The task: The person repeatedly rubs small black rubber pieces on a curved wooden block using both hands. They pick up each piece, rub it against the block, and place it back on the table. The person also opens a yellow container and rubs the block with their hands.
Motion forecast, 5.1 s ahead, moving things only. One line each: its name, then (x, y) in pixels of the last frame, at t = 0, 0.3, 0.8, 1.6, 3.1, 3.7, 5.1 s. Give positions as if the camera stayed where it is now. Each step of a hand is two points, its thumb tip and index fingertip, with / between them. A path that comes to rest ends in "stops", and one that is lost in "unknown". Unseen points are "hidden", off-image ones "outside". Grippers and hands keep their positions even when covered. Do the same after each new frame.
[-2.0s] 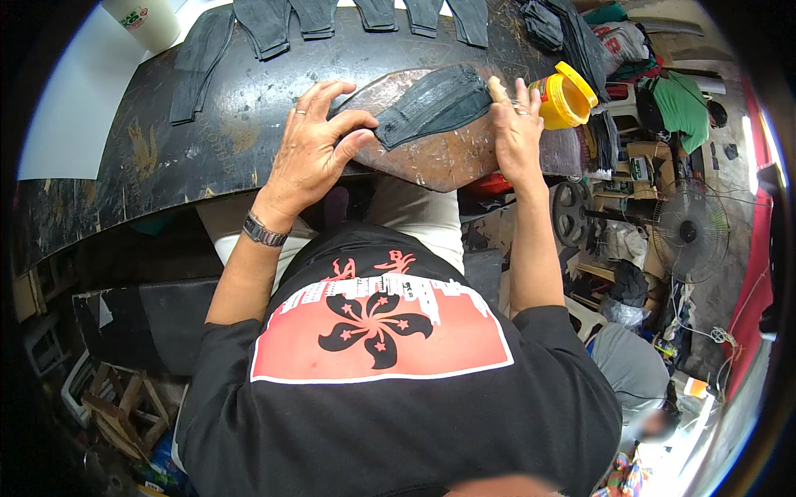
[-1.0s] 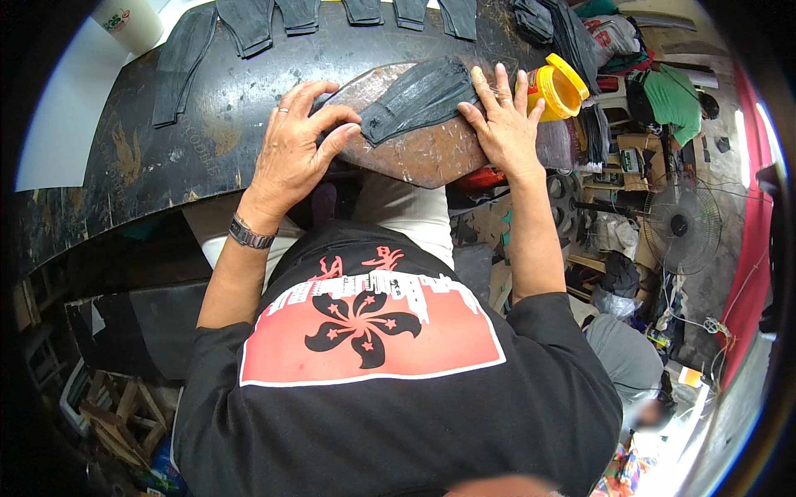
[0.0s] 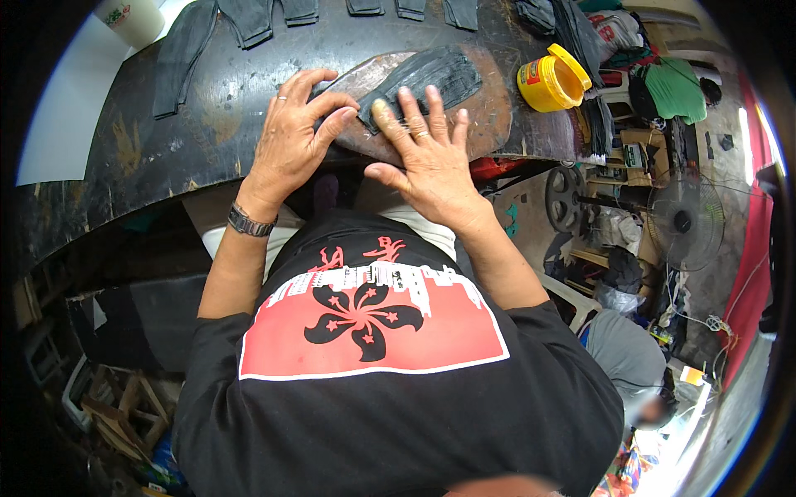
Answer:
black rubber piece: (420, 84) (407, 88) (392, 90) (386, 100) outside outside outside
black rubber piece: hidden hidden (480, 73) (480, 73) (480, 73) (474, 66) (421, 89)
left hand: (352, 116)/(345, 104) (355, 112)/(339, 105) (358, 100)/(329, 95) (419, 68)/(442, 62) outside outside (357, 137)/(349, 126)
right hand: (365, 177)/(378, 109) (478, 99)/(438, 77) (487, 92)/(521, 68) (480, 93)/(517, 68) (472, 104)/(504, 76) (475, 101)/(488, 77) (450, 95)/(467, 65)

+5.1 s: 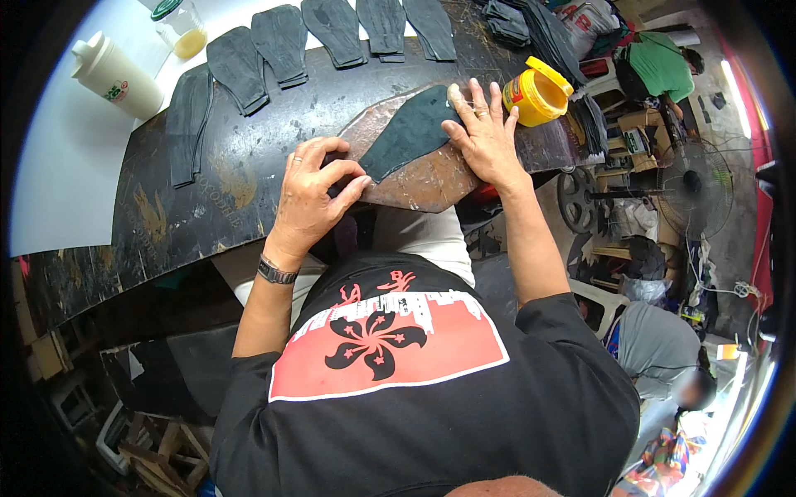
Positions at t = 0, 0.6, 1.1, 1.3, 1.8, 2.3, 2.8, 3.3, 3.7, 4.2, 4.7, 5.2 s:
left hand: (363, 182)/(355, 173) (367, 179)/(354, 169) (336, 150)/(334, 142) (349, 157)/(347, 144) (360, 163)/(351, 155) (356, 162)/(349, 154) (362, 161)/(351, 152) (354, 157)/(349, 150) stops
right hand: (442, 125)/(453, 91) (417, 142)/(406, 102) (387, 195)/(366, 147) (382, 214)/(361, 163) (449, 127)/(460, 93) (394, 202)/(418, 139) (439, 140)/(447, 95) (375, 221)/(373, 152) (466, 112)/(461, 89) (429, 130)/(452, 83) (406, 158)/(413, 100) (386, 204)/(373, 143)

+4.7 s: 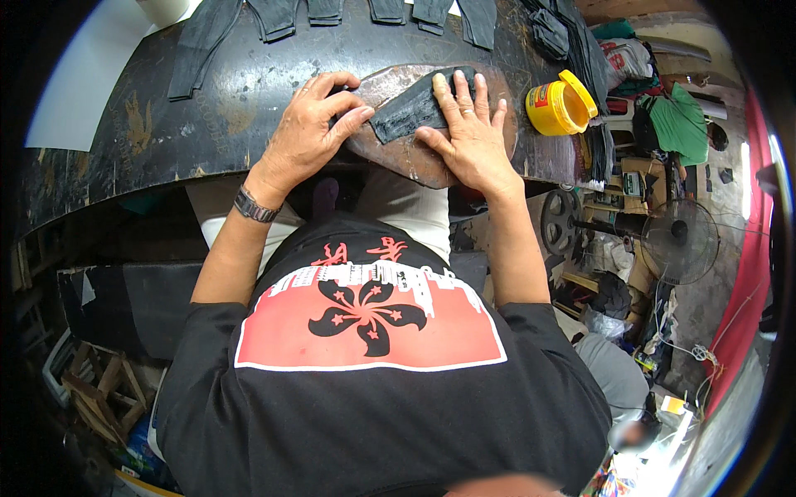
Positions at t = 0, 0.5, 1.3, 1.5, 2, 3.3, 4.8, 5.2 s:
black rubber piece: (420, 104) (430, 100) (426, 103) (426, 102) (422, 103) (419, 104) (466, 93) (456, 89)
right hand: (415, 133)/(439, 78) (382, 173)/(386, 108) (438, 140)/(464, 98) (445, 128)/(480, 92) (436, 101)/(466, 64) (428, 110)/(455, 71) (490, 100)/(544, 90) (470, 104)/(488, 92)

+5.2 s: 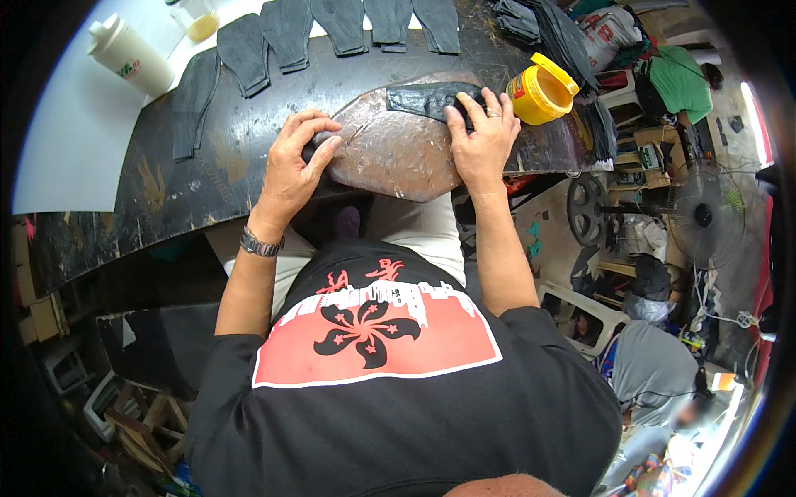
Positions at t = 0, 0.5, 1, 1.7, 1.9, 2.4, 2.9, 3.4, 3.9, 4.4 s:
black rubber piece: (435, 101) (458, 105) (451, 119) (437, 20) (431, 10) (424, 17) (436, 17) stops
left hand: (333, 139)/(334, 127) (448, 87)/(461, 81) (480, 100)/(481, 95) outside outside outside outside (291, 155)/(285, 143) (326, 163)/(299, 119) (357, 188)/(327, 116)
right hand: (449, 112)/(464, 96) (502, 123)/(529, 100) (493, 124)/(530, 104) (483, 130)/(513, 103) (477, 131)/(503, 103) (482, 134)/(506, 106) (489, 129)/(513, 104) (448, 110)/(483, 69) (426, 116)/(438, 75) (413, 93)/(434, 50)

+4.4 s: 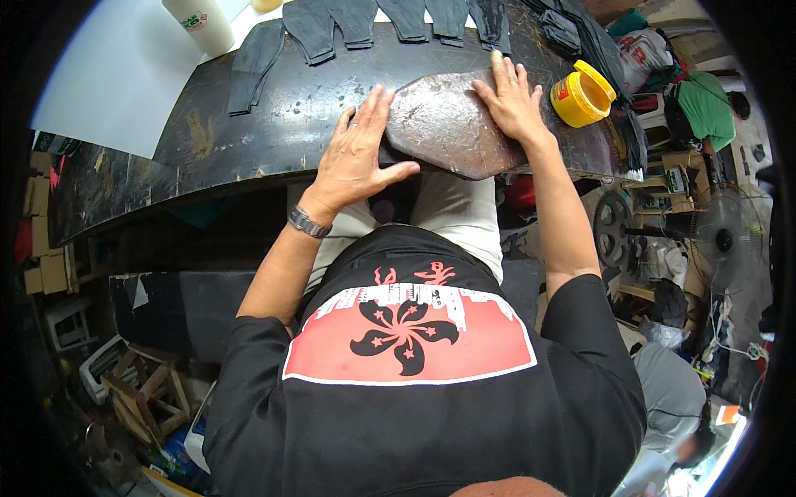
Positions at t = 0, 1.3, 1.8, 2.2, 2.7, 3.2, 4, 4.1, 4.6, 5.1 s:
yellow container lid: (596, 78) (591, 80) (600, 72) (621, 93) (625, 118) (683, 158) (578, 91) (576, 91) (589, 95) (596, 102)
yellow plastic container: (578, 99) (578, 99) (578, 99) (577, 101) (582, 109) (581, 112) (566, 116) (564, 115) (580, 108) (580, 108)
left hand: (410, 164)/(390, 91) (400, 164)/(397, 94) (456, 144)/(465, 80) (574, 125)/(570, 68) (576, 127)/(574, 82) (572, 129)/(576, 83) (562, 131)/(574, 86) (562, 132)/(576, 86) (476, 82)/(481, 77) (320, 91)/(326, 83)
right hand: (466, 85)/(487, 49) (576, 62)/(600, 47) (599, 60)/(604, 51) (646, 92)/(623, 77) (649, 131)/(627, 102) (696, 179)/(686, 131) (557, 93)/(577, 63) (557, 91)/(577, 63) (580, 78)/(624, 67) (465, 102)/(492, 60)

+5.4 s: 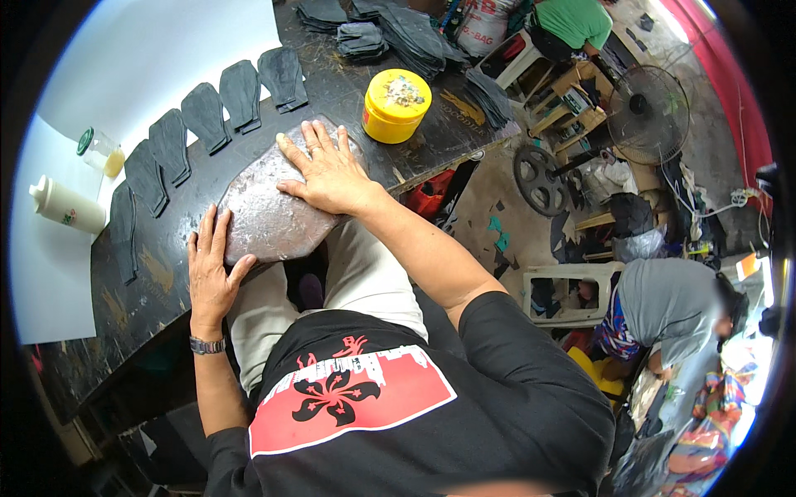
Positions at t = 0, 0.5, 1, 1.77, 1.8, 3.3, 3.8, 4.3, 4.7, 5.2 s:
left hand: (253, 255)/(225, 211) (271, 268)/(224, 212) (258, 261)/(225, 209) (262, 260)/(203, 204) (261, 259)/(200, 204) (258, 256)/(209, 207) (248, 254)/(217, 212) (237, 249)/(216, 211) (256, 258)/(218, 209) (248, 257)/(215, 215)

